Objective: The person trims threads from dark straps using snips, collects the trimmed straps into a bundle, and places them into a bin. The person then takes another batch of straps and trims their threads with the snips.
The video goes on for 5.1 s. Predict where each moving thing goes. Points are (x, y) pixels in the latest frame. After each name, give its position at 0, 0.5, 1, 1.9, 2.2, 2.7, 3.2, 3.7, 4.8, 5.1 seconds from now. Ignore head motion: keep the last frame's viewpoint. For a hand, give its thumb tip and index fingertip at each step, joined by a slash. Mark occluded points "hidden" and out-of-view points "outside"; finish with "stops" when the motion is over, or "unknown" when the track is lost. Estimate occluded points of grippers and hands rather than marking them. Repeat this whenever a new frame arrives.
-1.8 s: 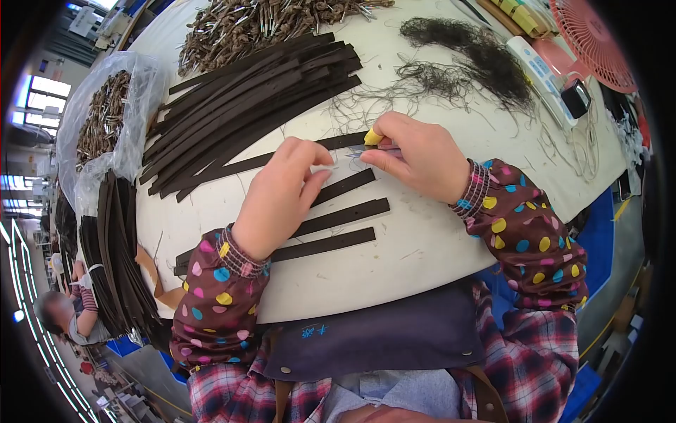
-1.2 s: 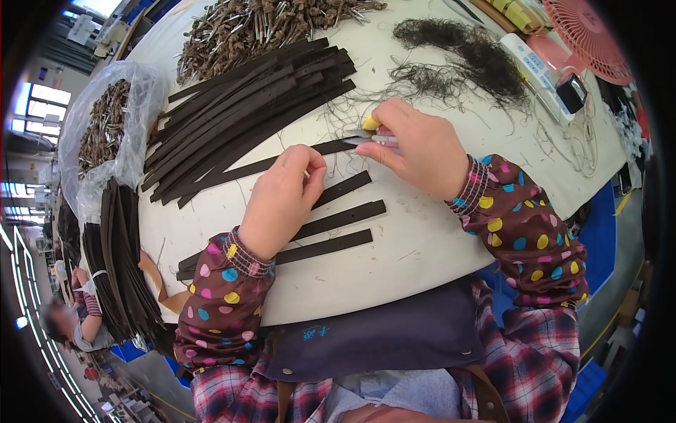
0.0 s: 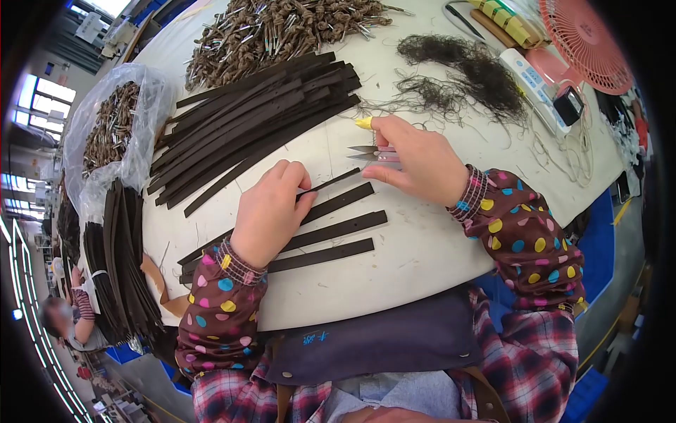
thread snips: (378, 153) (379, 145) (369, 170) (347, 168) (357, 162) (375, 152) (350, 174) (344, 175) (360, 142) (365, 133)
dark strap: (268, 211) (267, 197) (264, 193) (261, 196) (260, 196) (268, 204) stops
left hand: (310, 192)/(302, 186) (326, 178)/(323, 160) (332, 178)/(324, 172) (330, 169)/(321, 165) (328, 163)/(318, 159) (324, 196)/(313, 185) (329, 185)/(325, 176) (332, 173)/(321, 169) (329, 157)/(320, 159) (289, 150)/(281, 133)
right hand: (368, 172)/(371, 128) (368, 158)/(373, 119) (362, 185)/(366, 146) (349, 175)/(364, 164) (348, 176)/(362, 164) (359, 161)/(376, 141) (352, 181)/(368, 168) (348, 183)/(366, 168) (347, 186)/(362, 170) (352, 147)/(360, 121)

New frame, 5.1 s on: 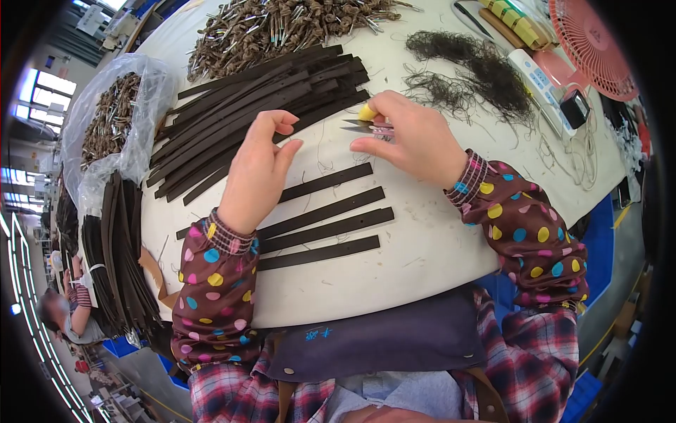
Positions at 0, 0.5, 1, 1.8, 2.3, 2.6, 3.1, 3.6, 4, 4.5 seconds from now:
thread snips: (374, 128) (392, 157) (372, 142) (448, 96) (387, 156) (389, 162) (374, 156) (382, 159) (362, 169) (360, 171)
dark strap: (278, 197) (278, 203) (293, 231) stops
dark strap: (268, 139) (268, 139) (268, 139) (279, 194) (279, 193) (280, 192) (279, 193) stops
tangle of loose threads: (399, 95) (399, 95) (399, 95) (428, 84) (434, 83) stops
left hand: (295, 143)/(287, 125) (292, 200)/(280, 188) (297, 204)/(295, 190) (292, 192)/(286, 185) (306, 210)/(306, 193) (340, 183)/(337, 169) (349, 183)/(338, 158) (344, 164)/(332, 163) (343, 161)/(332, 159) (343, 156)/(331, 156)
right hand: (360, 142)/(369, 115) (402, 153)/(385, 147) (375, 144)/(361, 119) (447, 95)/(441, 71) (388, 161)/(375, 128) (381, 172)/(379, 131) (368, 167)/(369, 124) (380, 169)/(395, 148) (368, 177)/(384, 162) (365, 179)/(379, 163)

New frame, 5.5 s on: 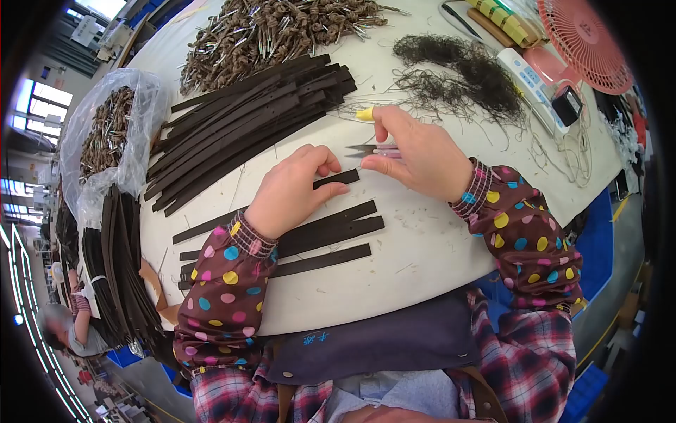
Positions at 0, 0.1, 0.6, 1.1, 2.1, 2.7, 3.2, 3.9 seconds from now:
thread snips: (377, 151) (368, 167) (352, 173) (340, 179) (410, 98) (370, 143) (380, 168) (435, 93)
dark strap: (266, 205) (267, 205) (263, 204) (261, 207) (277, 228) stops
dark strap: (245, 151) (245, 151) (245, 151) (245, 151) (237, 159) (263, 205) (266, 201) (265, 197)
tangle of loose threads: (421, 89) (421, 89) (421, 89) (421, 89) (406, 87) (420, 89) (420, 89) (404, 100)
left hand: (338, 186)/(330, 169) (338, 185)/(330, 173) (331, 189)/(323, 173) (323, 163)/(318, 168) (272, 163)/(266, 146) (297, 208)/(290, 198) (331, 187)/(316, 176) (329, 162)/(318, 162)
right hand: (366, 165)/(374, 127) (367, 179)/(375, 151) (345, 184)/(360, 165) (348, 189)/(363, 170) (397, 112)/(405, 83) (360, 162)/(369, 126) (372, 186)/(380, 143) (419, 101)/(431, 72)

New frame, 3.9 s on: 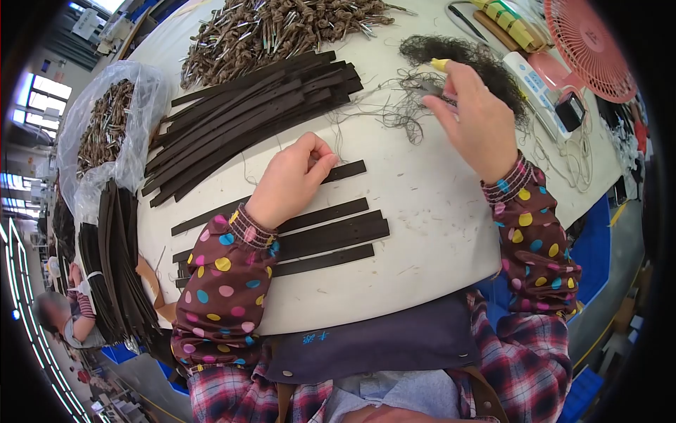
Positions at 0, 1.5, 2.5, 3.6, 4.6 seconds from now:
thread snips: (444, 95) (378, 135) (391, 150) (354, 176) (358, 162)
tangle of loose threads: (412, 100) (426, 91) stops
left hand: (333, 161)/(322, 161) (328, 166)/(310, 153) (344, 188)/(328, 174) (336, 165)/(327, 172) (327, 154)/(320, 154)
right hand: (427, 103)/(440, 73) (369, 144)/(380, 125) (385, 156)/(372, 126) (359, 186)/(373, 169) (362, 168)/(374, 149)

